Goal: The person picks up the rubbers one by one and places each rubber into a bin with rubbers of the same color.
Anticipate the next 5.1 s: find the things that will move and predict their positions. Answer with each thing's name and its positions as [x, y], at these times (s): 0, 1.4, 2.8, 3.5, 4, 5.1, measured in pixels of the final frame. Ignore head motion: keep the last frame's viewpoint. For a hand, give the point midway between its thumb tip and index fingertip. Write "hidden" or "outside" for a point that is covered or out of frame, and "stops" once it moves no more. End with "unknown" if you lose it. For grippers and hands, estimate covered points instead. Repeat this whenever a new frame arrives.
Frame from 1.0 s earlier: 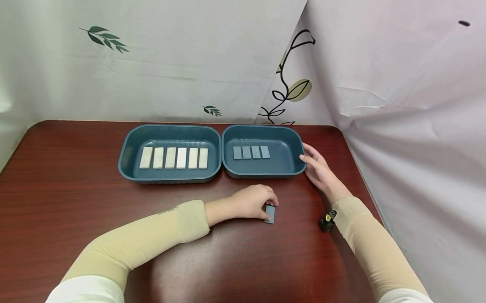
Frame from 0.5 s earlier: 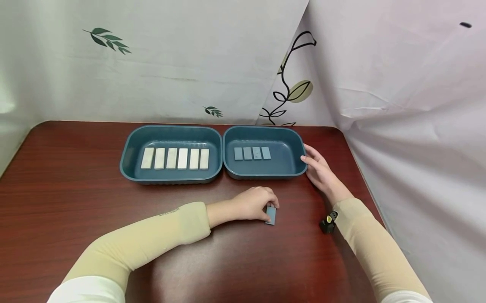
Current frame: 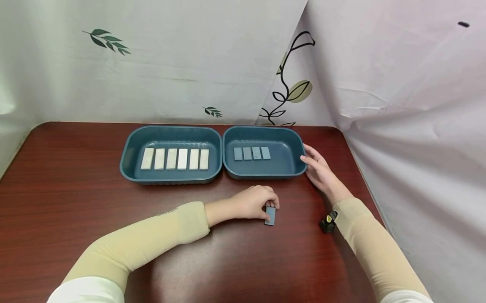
blue-gray rectangular rubber: [270, 216] [280, 196] [279, 146] [280, 143] [280, 150] [277, 150]
left hand: [272, 218] [281, 194] [279, 140] [280, 137] [279, 144] [275, 144]

